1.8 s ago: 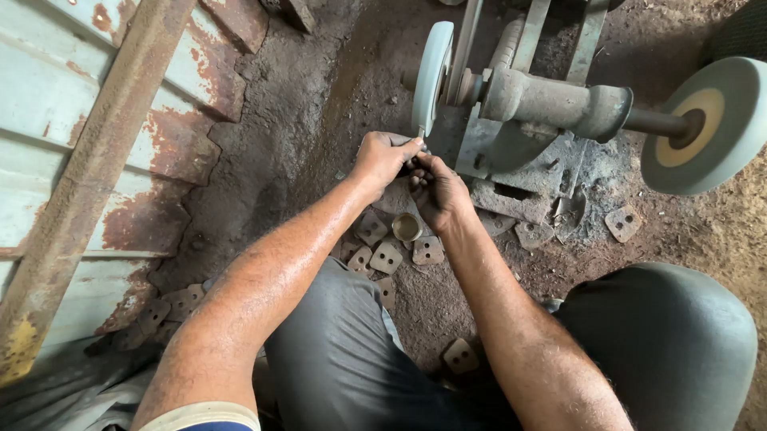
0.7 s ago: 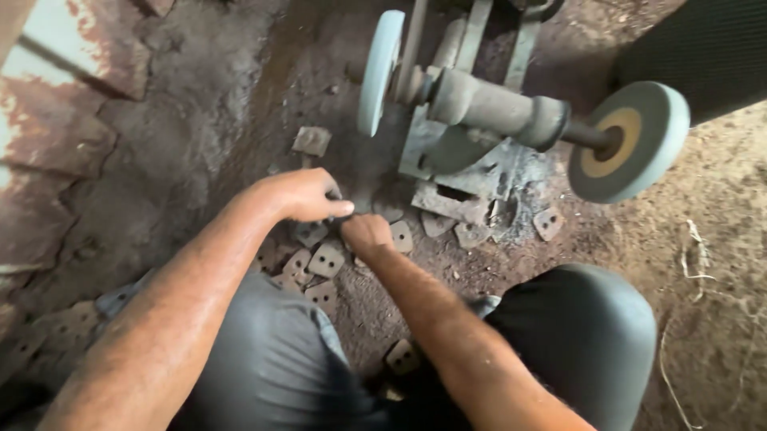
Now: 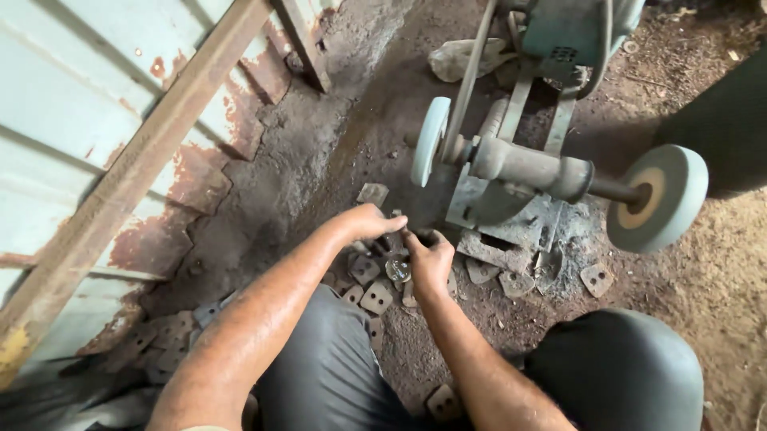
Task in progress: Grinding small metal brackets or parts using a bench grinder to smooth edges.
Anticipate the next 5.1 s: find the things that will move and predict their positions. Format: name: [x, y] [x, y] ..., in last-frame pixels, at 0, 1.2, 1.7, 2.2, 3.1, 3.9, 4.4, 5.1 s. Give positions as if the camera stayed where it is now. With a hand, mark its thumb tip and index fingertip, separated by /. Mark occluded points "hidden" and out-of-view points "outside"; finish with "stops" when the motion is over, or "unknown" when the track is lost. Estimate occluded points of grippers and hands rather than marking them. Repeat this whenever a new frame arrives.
small metal piece: [404, 227] [427, 193] [424, 192] [424, 191] [421, 191] [421, 191] [420, 197] hidden
left hand: [406, 222]/[388, 237] [416, 201]/[420, 189] [408, 200]/[418, 192] [409, 201]/[416, 192] [409, 201]/[413, 191] [409, 197]/[414, 186] [406, 205]/[412, 198] [413, 251]/[403, 240]
right hand: [404, 231]/[407, 235] [444, 194]/[433, 194] [438, 188]/[431, 193] [439, 190]/[432, 195] [433, 194]/[426, 189] [431, 197]/[424, 191] [422, 205]/[418, 198] [409, 275]/[408, 272]

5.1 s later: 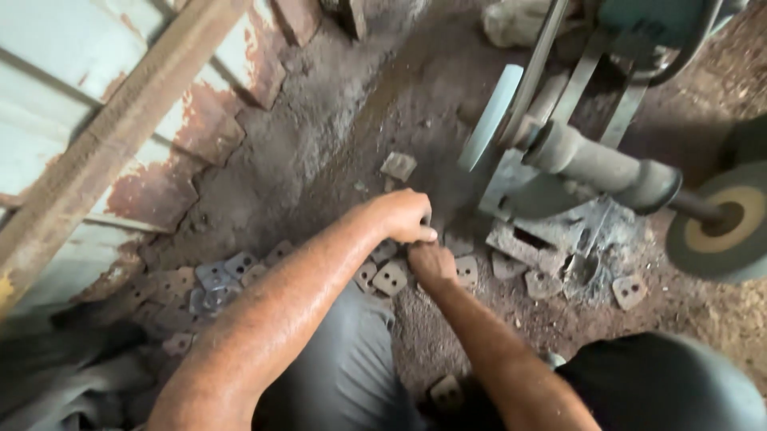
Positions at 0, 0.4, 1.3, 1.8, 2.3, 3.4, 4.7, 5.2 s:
small metal piece: hidden hidden [492, 134] [473, 151] [469, 158] [464, 162] stops
left hand: [430, 235]/[420, 221] [433, 225]/[424, 213] [491, 146]/[496, 135] [470, 148]/[473, 158] [467, 156]/[466, 168] [462, 160]/[463, 171] stops
right hand: [419, 255]/[418, 251] [419, 241]/[427, 239] [492, 161]/[483, 152] [473, 166]/[469, 162] [469, 172]/[463, 173] [466, 171]/[462, 176] stops

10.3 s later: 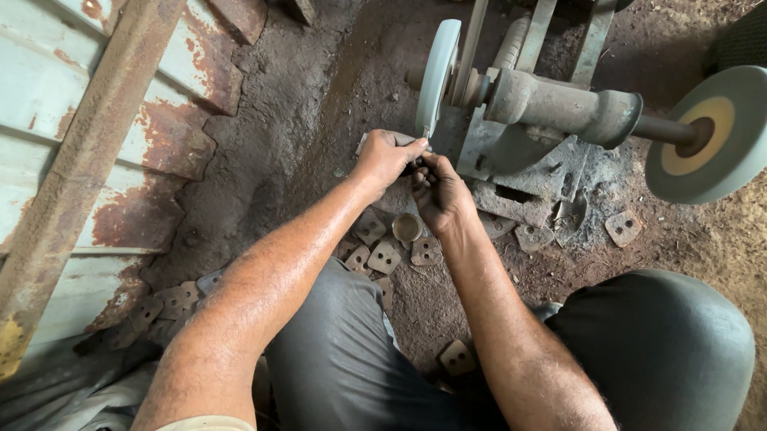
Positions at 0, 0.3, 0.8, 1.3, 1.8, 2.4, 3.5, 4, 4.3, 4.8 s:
left hand: [425, 143]/[426, 151] [424, 142]/[425, 151] [424, 141]/[425, 150] [426, 143]/[425, 151] [425, 141]/[426, 150] [424, 143]/[425, 151] [373, 201]/[357, 199] unknown
right hand: [430, 152]/[428, 158] [429, 152]/[427, 157] [429, 153]/[426, 158] [430, 153]/[428, 158] [429, 153]/[426, 158] [429, 153]/[427, 159] [382, 228]/[383, 229] unknown

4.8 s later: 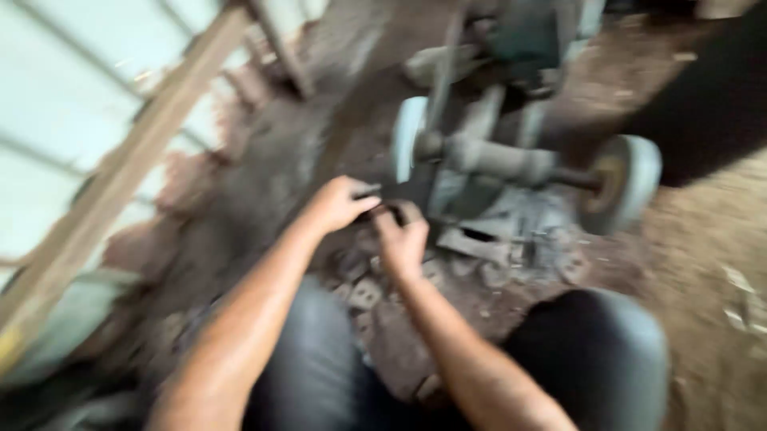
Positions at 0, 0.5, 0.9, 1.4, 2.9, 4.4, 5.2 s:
small metal piece: hidden [388, 192] [392, 192] [387, 191] [387, 191] [395, 254] [393, 234]
left hand: [378, 202]/[376, 191] [382, 201]/[387, 188] [381, 197]/[385, 192] [383, 196]/[380, 195] [380, 198]/[387, 189] [378, 245]/[366, 233] [385, 231]/[367, 231]
right hand: [381, 208]/[385, 202] [397, 196]/[395, 188] [405, 188]/[400, 192] [396, 187]/[398, 189] [399, 192]/[395, 189] [389, 248]/[395, 246] [395, 239]/[397, 240]

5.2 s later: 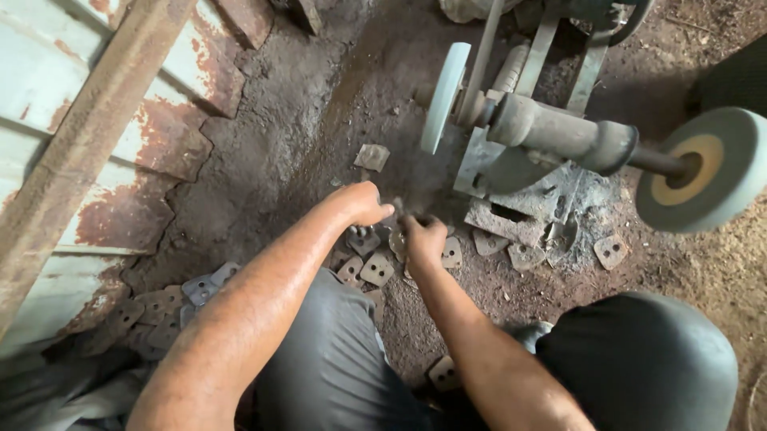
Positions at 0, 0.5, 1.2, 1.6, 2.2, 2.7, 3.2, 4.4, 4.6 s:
small metal piece: [400, 213] [403, 165] [422, 157] stops
left hand: [392, 212]/[371, 209] [404, 172]/[402, 169] [422, 158]/[423, 169] stops
right hand: [403, 219]/[405, 220] [405, 182]/[401, 183] [425, 171]/[422, 175] stops

